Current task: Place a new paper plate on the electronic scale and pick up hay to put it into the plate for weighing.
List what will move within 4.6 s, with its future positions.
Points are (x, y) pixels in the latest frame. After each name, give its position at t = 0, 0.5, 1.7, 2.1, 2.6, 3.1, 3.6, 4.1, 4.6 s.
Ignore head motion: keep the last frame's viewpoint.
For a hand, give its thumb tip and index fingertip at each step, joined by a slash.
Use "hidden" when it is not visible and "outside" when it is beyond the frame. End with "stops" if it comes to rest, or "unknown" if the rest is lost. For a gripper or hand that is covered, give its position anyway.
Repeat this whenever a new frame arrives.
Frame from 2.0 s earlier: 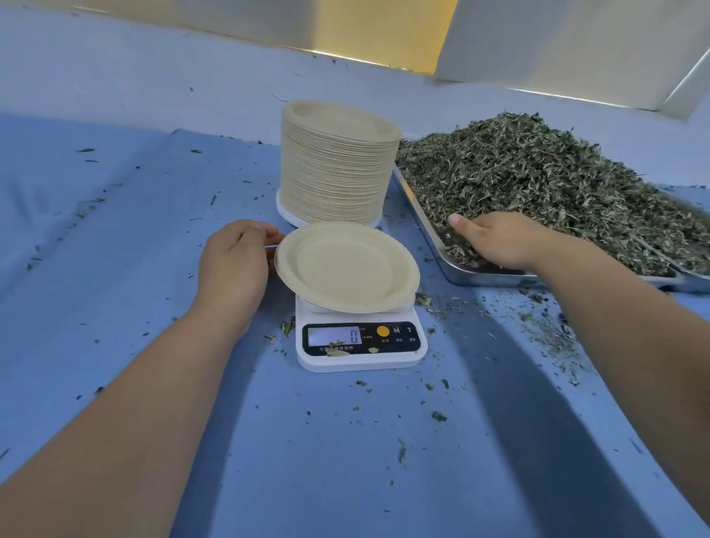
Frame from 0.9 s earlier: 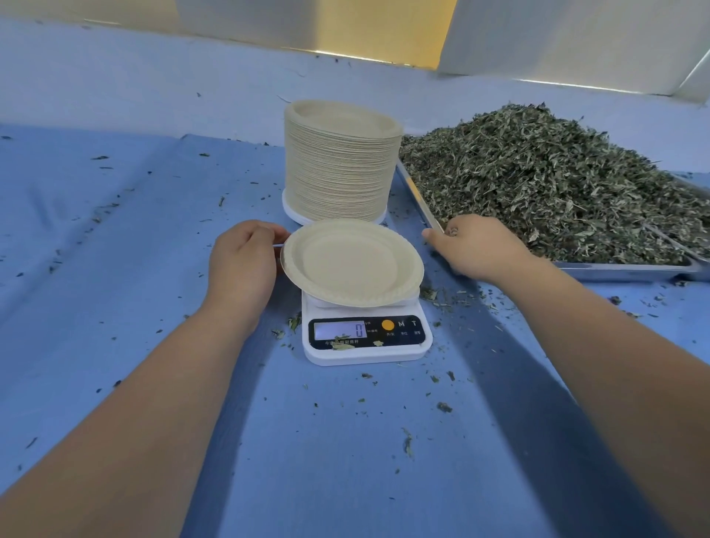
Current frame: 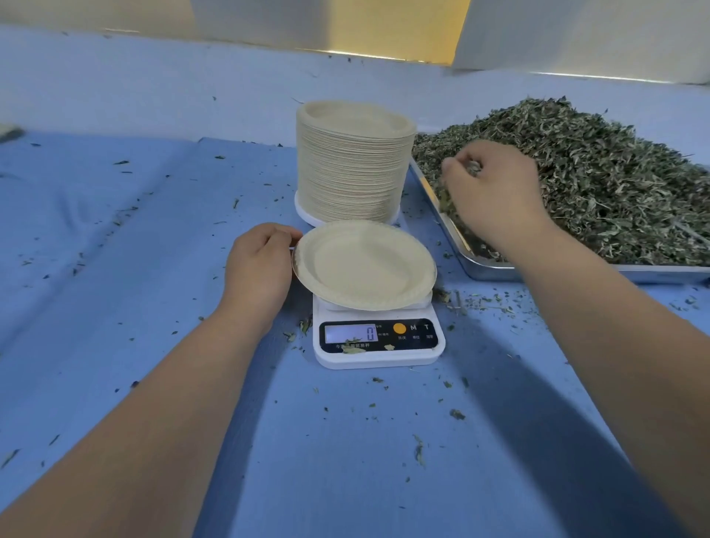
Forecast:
handful of dried hay: (460, 194) (342, 268) (365, 270) stops
right hand: (451, 156)/(447, 178) (315, 225)/(328, 233) (449, 236)/(482, 263) (444, 225)/(458, 235) (395, 260)/(377, 244) (396, 226)/(391, 211) (482, 233)/(484, 223) (362, 254)/(355, 225) (388, 239)/(373, 239)

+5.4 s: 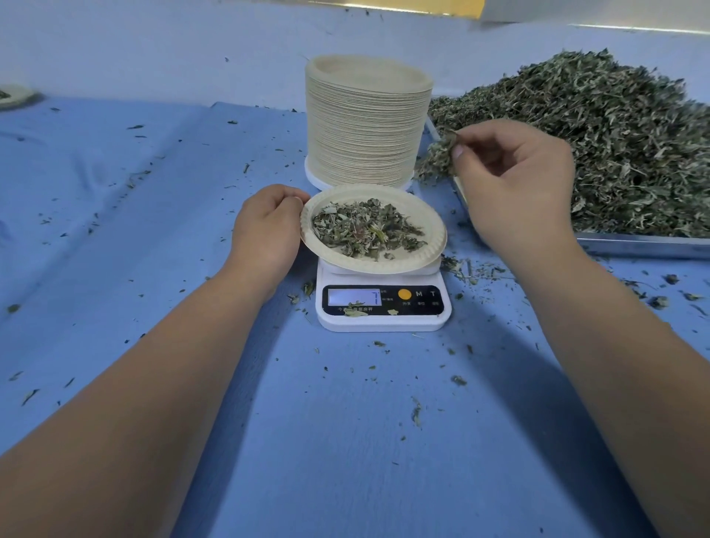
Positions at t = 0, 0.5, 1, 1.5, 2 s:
beige paper plate: (374, 228) (374, 228) (374, 228) (361, 222) (154, 222)
handful of dried hay: (366, 227) (366, 227) (366, 227) (349, 221) (63, 227)
left hand: (290, 207)/(312, 203) (289, 208)/(314, 203) (289, 207)/(315, 205) (302, 191)/(319, 186) (109, 212)/(134, 185)
right hand: (463, 147)/(452, 137) (506, 184)/(481, 170) (416, 191)/(404, 183) (400, 195)/(403, 189) (177, 272)/(216, 258)

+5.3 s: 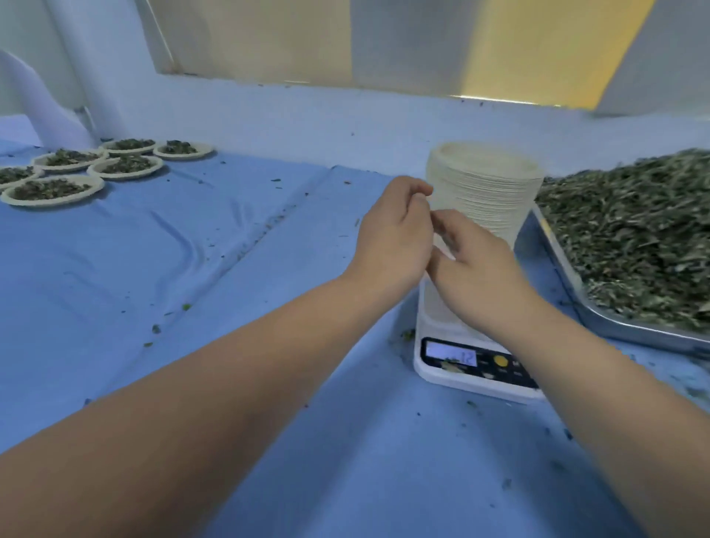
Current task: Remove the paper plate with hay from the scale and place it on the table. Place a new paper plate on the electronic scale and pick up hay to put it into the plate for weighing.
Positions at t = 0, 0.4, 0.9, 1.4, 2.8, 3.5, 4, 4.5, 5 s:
beige paper plate: hidden hidden hidden hidden (509, 159) (557, 186) (587, 211) (538, 250) (537, 259)
beige paper plate: hidden hidden hidden hidden (513, 156) (562, 182) (602, 206) (550, 247) (553, 256)
left hand: (407, 198)/(427, 187) (512, 175)/(504, 147) (472, 179)/(482, 181) (471, 173)/(490, 182) (444, 163)/(463, 157) (472, 174)/(500, 165) (486, 225)/(514, 227) (449, 280)/(481, 275) (565, 304)/(544, 279)
right hand: (418, 237)/(413, 220) (613, 281)/(616, 266) (580, 281)/(592, 298) (580, 281)/(597, 304) (579, 281)/(598, 306) (619, 233)/(621, 233) (660, 235)/(678, 250) (604, 261)/(637, 272) (594, 266)/(619, 273)

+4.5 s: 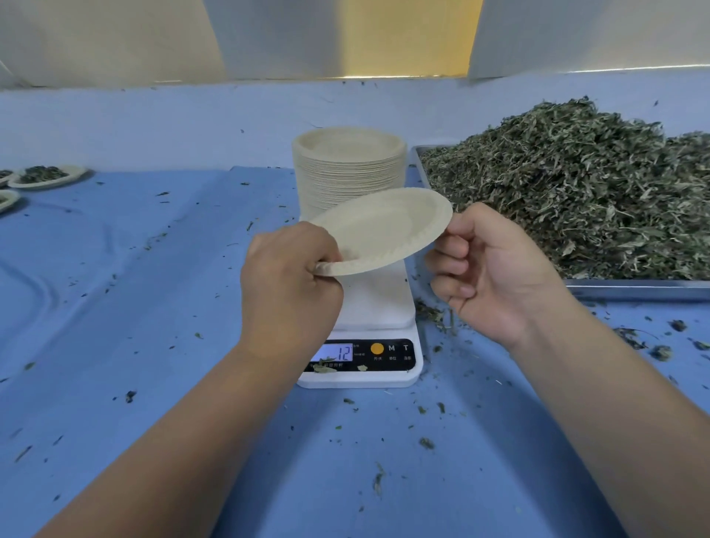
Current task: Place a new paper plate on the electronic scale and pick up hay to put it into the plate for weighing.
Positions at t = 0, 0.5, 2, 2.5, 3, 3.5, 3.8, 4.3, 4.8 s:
beige paper plate: (379, 232) (379, 241) (275, 250) (332, 280) (336, 280) stops
beige paper plate: (380, 228) (382, 238) (454, 207) (443, 212) (386, 160) (339, 96) (331, 118) (333, 128) (333, 128)
left hand: (301, 279)/(332, 267) (404, 283)/(390, 259) (203, 254)/(219, 255) (257, 260)/(287, 253) (276, 247)/(289, 260) (279, 253)/(296, 263) (271, 257)/(295, 248) (273, 264)/(297, 254) (287, 269)/(281, 285)
right hand: (444, 230)/(469, 237) (436, 237)/(452, 241) (515, 226)/(487, 205) (508, 231)/(481, 208) (452, 189)/(455, 193) (386, 130)/(396, 116) (380, 145)/(381, 125) (395, 128)/(398, 135) (459, 234)/(487, 248)

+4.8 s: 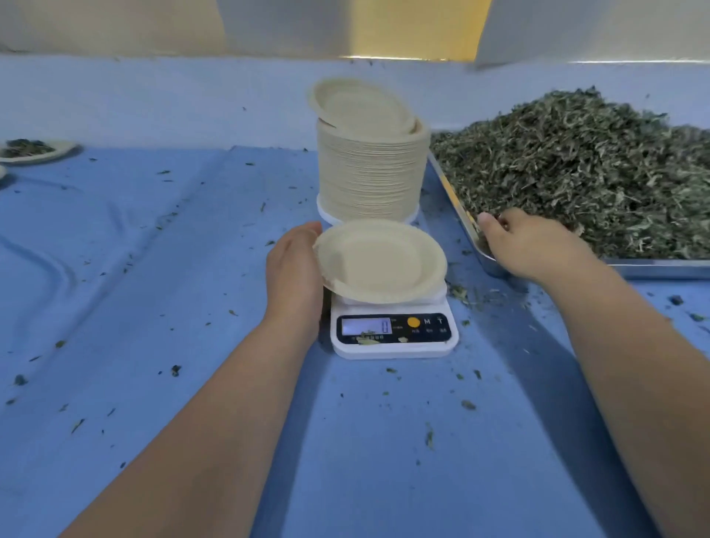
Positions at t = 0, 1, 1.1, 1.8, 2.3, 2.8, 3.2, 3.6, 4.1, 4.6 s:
handful of dried hay: hidden hidden hidden (506, 227) (506, 201) (390, 270) stops
left hand: (324, 248)/(321, 263) (325, 254)/(337, 233) (325, 255)/(339, 234) (309, 249)/(320, 231) (308, 246)/(321, 231) (310, 246)/(316, 232) (317, 248)/(323, 234) stops
right hand: (481, 217)/(503, 231) (472, 226)/(493, 245) (471, 227)/(490, 243) (499, 208)/(513, 241) (494, 176)/(497, 209) (351, 214)/(369, 229) (448, 195)/(467, 213) (449, 225)/(485, 244) (474, 209)/(497, 227) (492, 227)/(498, 244)

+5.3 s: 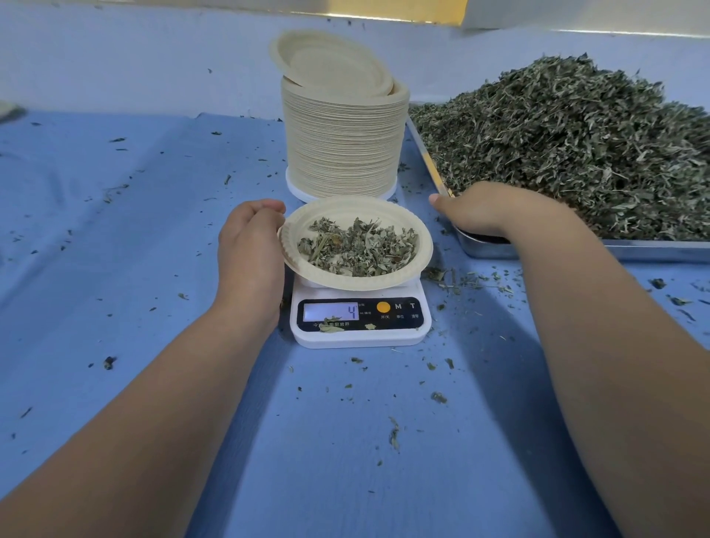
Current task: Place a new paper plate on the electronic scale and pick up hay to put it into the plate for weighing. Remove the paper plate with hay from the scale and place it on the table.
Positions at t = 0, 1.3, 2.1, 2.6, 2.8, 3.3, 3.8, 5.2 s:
beige paper plate: (356, 243) (356, 243) (356, 243) (356, 243) (360, 242) (331, 237) (113, 259) outside
handful of dried hay: (356, 247) (356, 247) (356, 247) (356, 247) (358, 248) (327, 240) (110, 263) outside
small bunch of dried hay: hidden (352, 216) (352, 214) (352, 214) (351, 215) (320, 207) (113, 222) outside
left hand: (276, 226)/(290, 207) (276, 219)/(292, 208) (279, 220)/(291, 207) (279, 211)/(290, 194) (285, 210)/(295, 194) (262, 203)/(273, 196) (12, 255)/(30, 215) outside
right hand: (429, 193)/(462, 200) (324, 172)/(343, 197) (345, 168)/(361, 188) (386, 183)/(407, 207) (382, 186)/(404, 200) (365, 186)/(382, 212) (186, 245)/(194, 200) outside

